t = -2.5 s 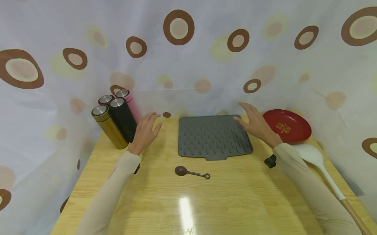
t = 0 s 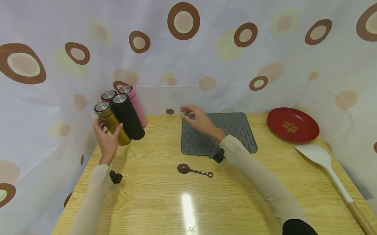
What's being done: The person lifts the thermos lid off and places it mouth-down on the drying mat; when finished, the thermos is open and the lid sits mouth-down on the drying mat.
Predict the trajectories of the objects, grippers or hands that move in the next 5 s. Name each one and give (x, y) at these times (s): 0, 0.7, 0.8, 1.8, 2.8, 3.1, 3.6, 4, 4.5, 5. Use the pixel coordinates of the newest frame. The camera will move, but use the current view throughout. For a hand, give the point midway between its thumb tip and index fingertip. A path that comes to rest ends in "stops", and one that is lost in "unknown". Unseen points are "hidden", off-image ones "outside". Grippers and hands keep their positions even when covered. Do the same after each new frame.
gold thermos body: (115, 129) (118, 133) (120, 135) (153, 130) (170, 134) (167, 133) (170, 135) (172, 139) stops
gold thermos lid: (104, 108) (107, 113) (111, 115) (173, 120) (192, 129) (190, 126) (191, 127) (193, 129) (194, 133) (197, 134)
left hand: (119, 120) (121, 122) (124, 124) (166, 128) (183, 133) (183, 132) (184, 135) (185, 136) (185, 136) (188, 139)
right hand: (185, 113) (174, 115) (174, 115) (171, 117) (192, 130) (195, 119) (193, 125) (195, 126) (195, 132) (196, 123)

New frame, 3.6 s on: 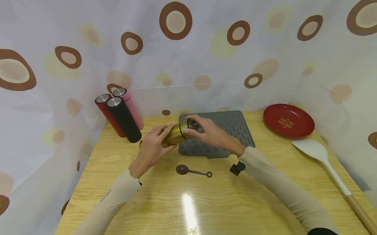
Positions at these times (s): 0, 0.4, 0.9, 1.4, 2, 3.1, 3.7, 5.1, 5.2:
gold thermos body: (165, 137) (167, 140) (167, 141) (168, 143) (167, 142) (167, 140) (169, 140) (157, 134) (156, 133)
gold thermos lid: (187, 128) (189, 129) (190, 133) (193, 134) (190, 133) (190, 132) (193, 129) (233, 114) (232, 117)
left hand: (180, 135) (182, 137) (182, 137) (185, 139) (182, 138) (181, 137) (182, 136) (161, 124) (161, 124)
right hand: (189, 125) (191, 127) (192, 132) (192, 123) (191, 136) (191, 134) (194, 129) (232, 113) (231, 117)

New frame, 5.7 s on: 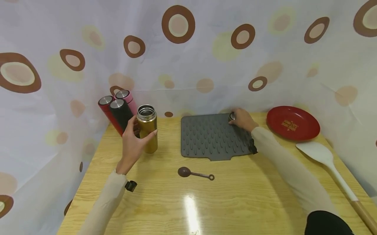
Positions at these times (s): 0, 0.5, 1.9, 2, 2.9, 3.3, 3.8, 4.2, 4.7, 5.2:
gold thermos body: (148, 131) (131, 132) (113, 131) stops
black thermos body: (124, 118) (124, 118) (124, 118) (124, 118) (124, 118) (124, 118) (138, 125) (139, 124) (144, 125) (147, 128)
black thermos lid: (118, 106) (118, 106) (118, 106) (118, 106) (118, 106) (118, 106) (122, 106) (128, 108) (137, 110) (134, 109)
left hand: (154, 123) (136, 124) (114, 125) (115, 124) (121, 116) (132, 107) (133, 108) (138, 111) (146, 116) (146, 117)

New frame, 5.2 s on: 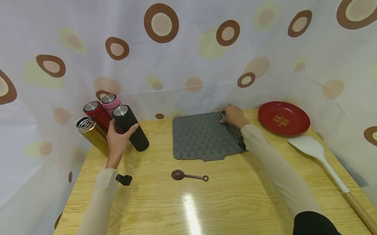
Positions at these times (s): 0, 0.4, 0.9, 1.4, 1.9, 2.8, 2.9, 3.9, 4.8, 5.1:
black thermos body: (133, 132) (134, 131) (149, 133) (171, 139) (165, 139) (164, 138) (164, 137) (166, 141) stops
black thermos lid: (122, 113) (127, 112) (155, 114) (183, 125) (193, 131) (198, 133) (198, 132) (200, 136) (197, 138) (199, 140)
left hand: (135, 121) (138, 119) (161, 122) (183, 132) (189, 135) (186, 135) (186, 135) (188, 139) stops
right hand: (225, 117) (225, 116) (217, 107) (206, 114) (191, 130) (200, 124) (200, 124) (203, 120) (196, 142) (199, 144)

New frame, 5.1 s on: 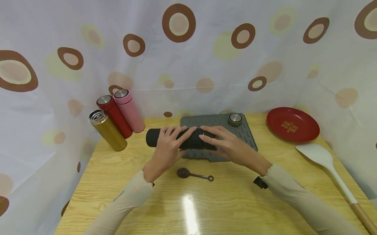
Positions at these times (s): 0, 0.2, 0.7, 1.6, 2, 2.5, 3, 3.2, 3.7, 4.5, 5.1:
black thermos body: (174, 138) (175, 138) (176, 137) (175, 145) (178, 144) (178, 147) (180, 146) (178, 148) (178, 149) (177, 148) (173, 137)
black thermos lid: (209, 140) (210, 138) (210, 131) (208, 140) (211, 138) (211, 140) (213, 138) (211, 139) (208, 140) (207, 138) (221, 123)
left hand: (197, 138) (198, 138) (198, 135) (196, 143) (199, 143) (199, 144) (199, 144) (198, 144) (197, 144) (195, 144) (180, 134)
right hand: (209, 144) (211, 144) (215, 124) (213, 146) (210, 133) (213, 141) (212, 129) (211, 134) (209, 141) (209, 139) (222, 124)

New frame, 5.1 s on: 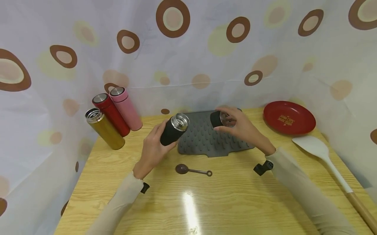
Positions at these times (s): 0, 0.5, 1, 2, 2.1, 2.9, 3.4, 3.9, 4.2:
black thermos body: (170, 133) (157, 123) (138, 123) (129, 126) stops
black thermos lid: (218, 119) (220, 112) (214, 116) (212, 117) stops
left hand: (177, 130) (164, 116) (144, 115) (133, 119) (133, 119) (133, 120) (125, 108) (126, 83) (131, 91)
right hand: (219, 120) (219, 112) (215, 116) stops

